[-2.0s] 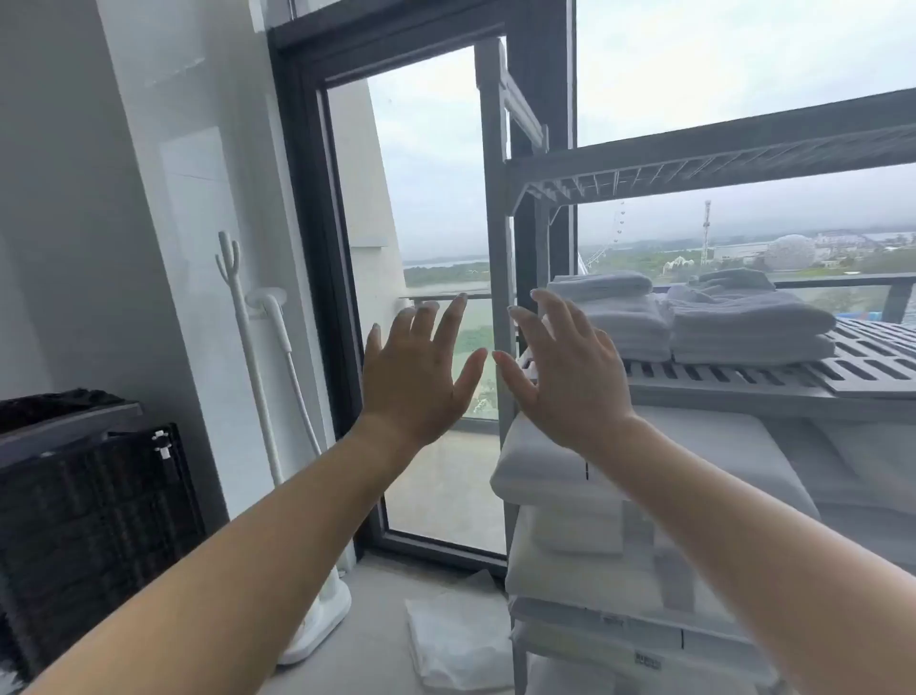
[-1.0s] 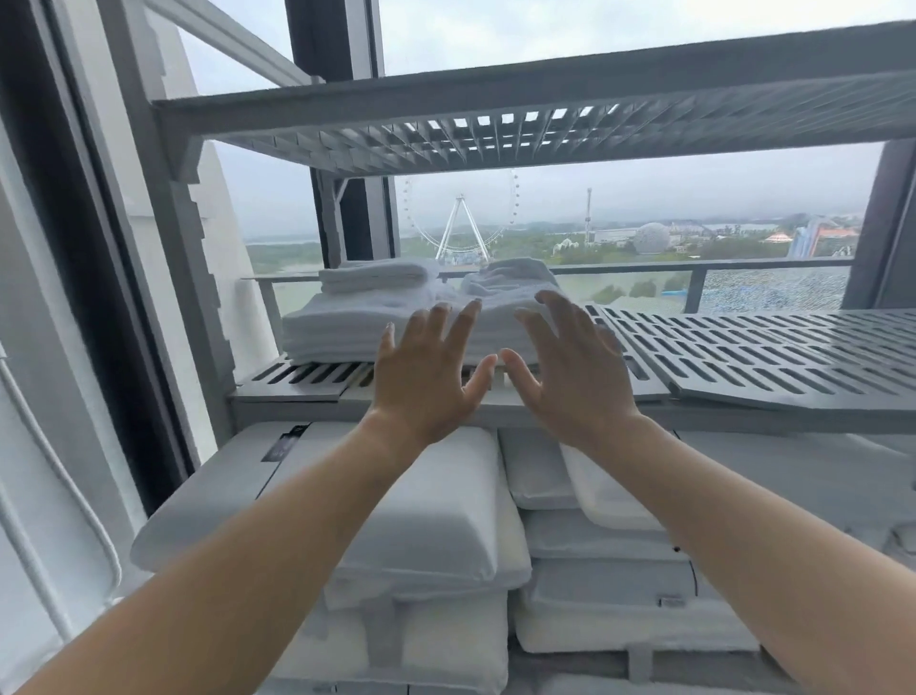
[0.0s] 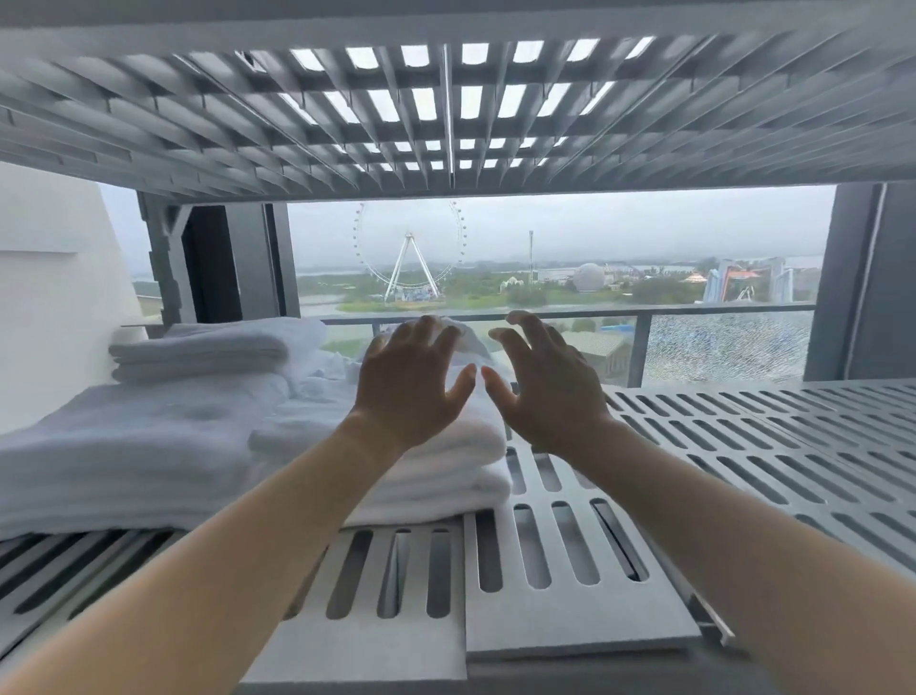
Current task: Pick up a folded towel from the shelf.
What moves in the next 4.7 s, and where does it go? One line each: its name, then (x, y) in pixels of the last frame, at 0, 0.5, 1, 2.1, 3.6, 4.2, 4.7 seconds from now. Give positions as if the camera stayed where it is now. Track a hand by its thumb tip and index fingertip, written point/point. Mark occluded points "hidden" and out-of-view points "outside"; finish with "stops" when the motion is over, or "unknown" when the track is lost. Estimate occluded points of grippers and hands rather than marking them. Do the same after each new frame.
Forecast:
white hand towel: (467, 344) (467, 344) (467, 344) (430, 347) (434, 355) (430, 345) (488, 292)
left hand: (470, 366)/(453, 335) (451, 333)/(439, 306) (436, 343)/(428, 317) (420, 364)/(418, 326) (407, 360)/(413, 335) (414, 362)/(406, 330) (446, 302)/(464, 264)
right hand: (486, 373)/(500, 338) (458, 348)/(468, 318) (446, 348)/(450, 318) (452, 341)/(452, 335) (464, 391)/(434, 341) (456, 326)/(439, 313) (527, 310)/(522, 279)

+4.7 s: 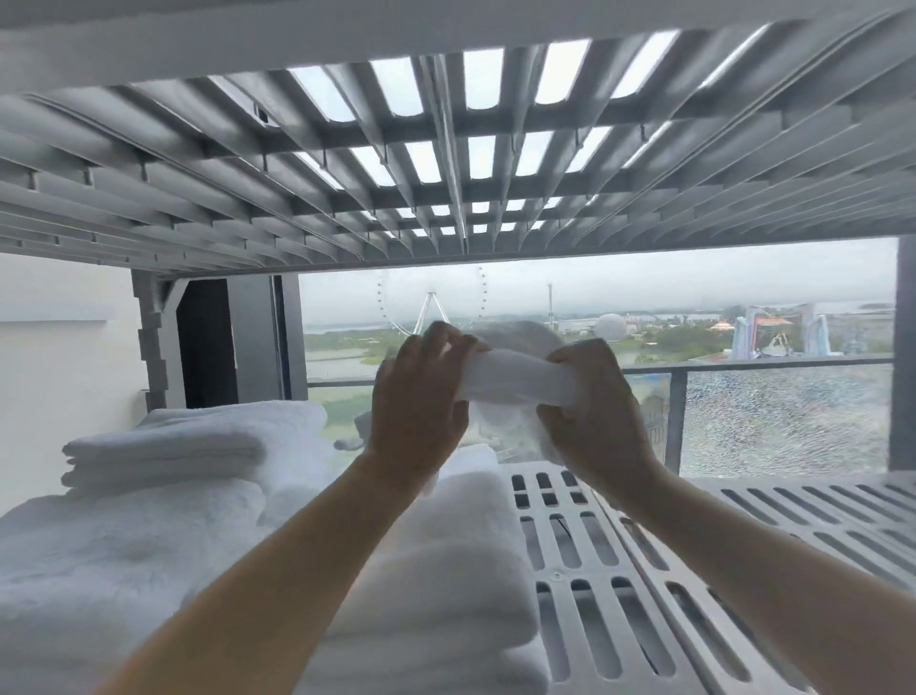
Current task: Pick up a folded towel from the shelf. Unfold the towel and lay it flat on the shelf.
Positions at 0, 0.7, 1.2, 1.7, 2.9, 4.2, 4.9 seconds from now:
white hand towel: (505, 378) outside outside outside outside outside outside
left hand: (453, 394)/(474, 348) outside outside outside outside outside outside
right hand: (555, 403)/(548, 365) outside outside outside outside outside outside

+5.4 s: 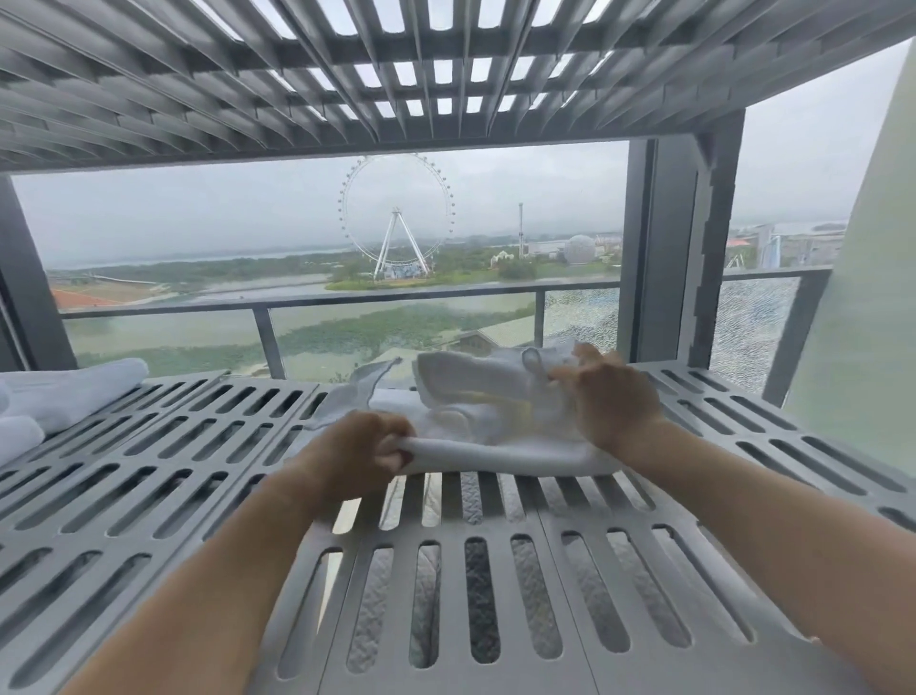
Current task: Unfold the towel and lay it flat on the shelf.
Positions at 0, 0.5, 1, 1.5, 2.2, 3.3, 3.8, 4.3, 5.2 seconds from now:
white hand towel: (479, 416) (473, 419) (473, 421) (506, 434) (550, 461) (528, 470) (520, 470) (514, 472) (526, 468)
left hand: (402, 456)/(414, 455) (481, 473)/(474, 419) (462, 457)/(471, 441) (482, 467)/(490, 458) (538, 481)/(502, 452) (482, 394)/(498, 347) (495, 344)/(497, 332) (472, 419)/(455, 392) (504, 414)/(501, 388)
right hand: (576, 388)/(539, 362) (504, 425)/(471, 386) (536, 413)/(493, 405) (600, 400)/(548, 398) (641, 432)/(614, 417) (559, 414)/(554, 385) (504, 389)/(503, 347) (514, 386)/(516, 367) (519, 396)/(520, 376)

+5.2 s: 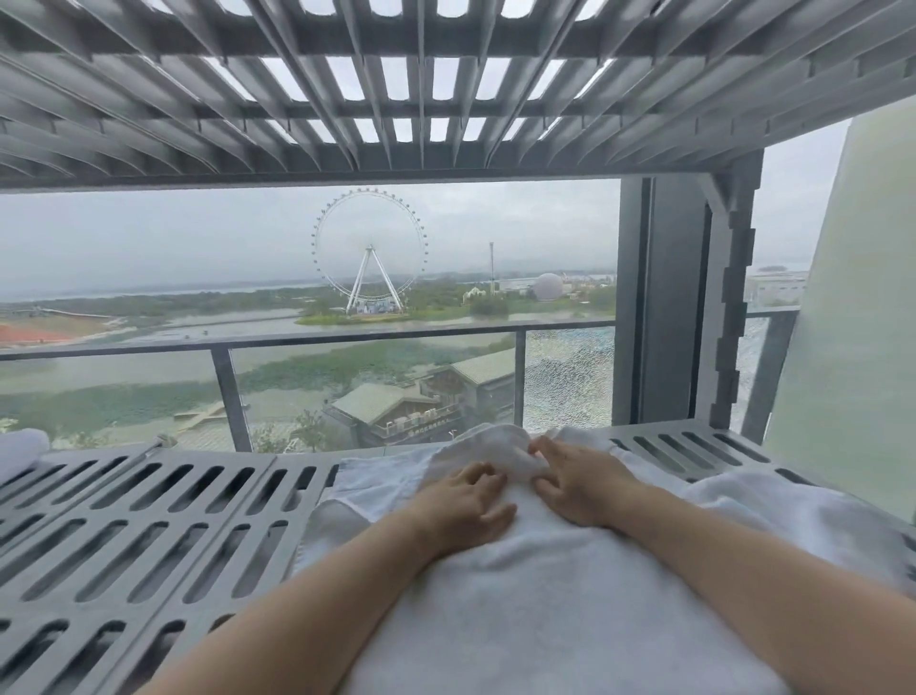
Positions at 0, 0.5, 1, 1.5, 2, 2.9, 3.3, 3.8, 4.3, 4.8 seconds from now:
white hand towel: (544, 573) (574, 617) (612, 678) (599, 635) (601, 587) (557, 539) (583, 526) (577, 502) (535, 525) (537, 528)
left hand: (513, 502)/(505, 464) (555, 574)/(517, 554) (557, 662)/(517, 631) (582, 459)/(554, 462) (548, 453)/(539, 447) (499, 443)/(502, 438) (577, 436)/(563, 435) (543, 389)/(529, 404) (543, 435)/(537, 441) (563, 424)/(548, 439)
right hand: (530, 475)/(528, 447) (608, 533)/(604, 530) (645, 569)/(625, 569) (620, 443)/(574, 425) (611, 427)/(618, 431) (583, 440)/(561, 426) (585, 454)/(579, 432) (581, 391)/(586, 364) (552, 434)/(567, 419) (556, 437)/(560, 451)

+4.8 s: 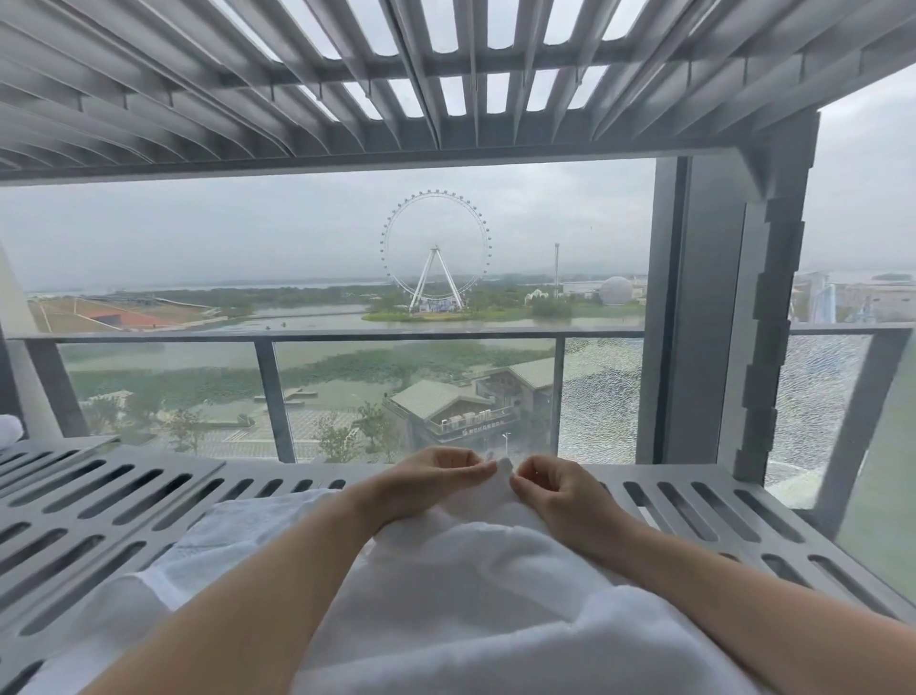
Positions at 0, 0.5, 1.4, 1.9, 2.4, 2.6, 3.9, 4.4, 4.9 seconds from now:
white hand towel: (458, 595) (464, 593) (489, 603) (484, 610) (470, 667) outside outside outside outside
left hand: (502, 466)/(494, 480) (505, 472)/(510, 467) (446, 468)/(427, 488) (455, 459)/(434, 463) (456, 515)/(431, 517) (449, 564)/(421, 568) (328, 541)/(341, 534) (362, 536)/(360, 523) (180, 615)/(198, 607)
right hand: (507, 477)/(511, 496) (508, 458)/(510, 434) (637, 460)/(625, 454) (479, 468)/(485, 475) (472, 509)/(483, 520) (466, 573)/(492, 586) (505, 552)/(551, 561) (513, 524)/(519, 523) (276, 576)/(299, 568)

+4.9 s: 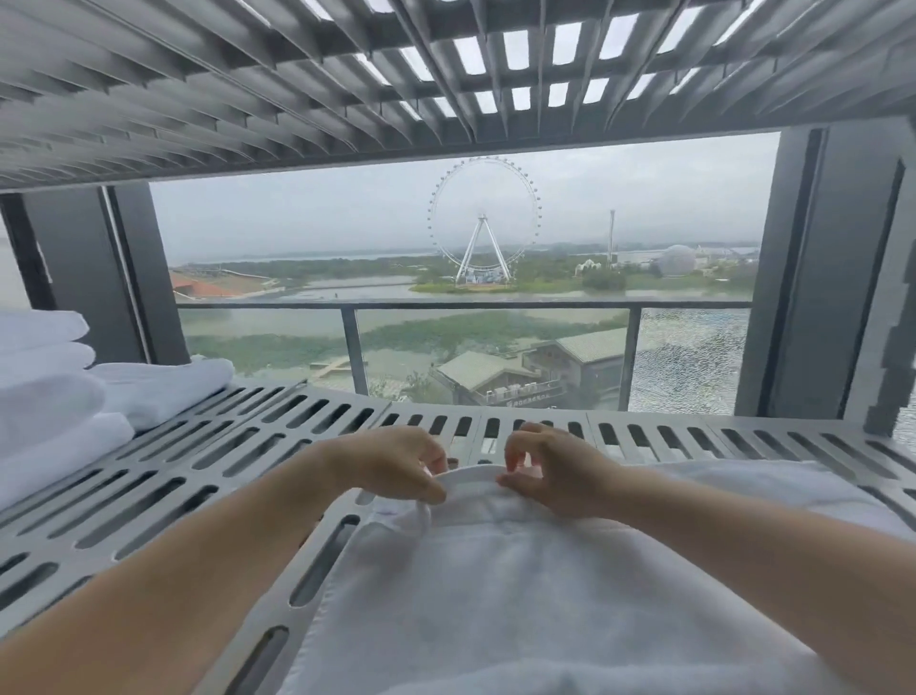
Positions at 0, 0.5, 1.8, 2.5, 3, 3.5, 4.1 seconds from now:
white hand towel: (558, 590) (547, 593) (522, 588) (524, 589) (554, 587) (567, 578) (572, 577)
left hand: (440, 493)/(444, 492) (430, 470)/(413, 481) (401, 447)/(408, 469) (409, 455)/(397, 465) (413, 457)/(405, 459) (504, 458)/(489, 464) (505, 453)/(485, 463)
right hand: (495, 475)/(508, 472) (457, 459)/(475, 465) (438, 473)/(445, 467) (426, 466)/(441, 448) (510, 452)/(525, 462) (549, 449)/(563, 470) (584, 464)/(610, 472)

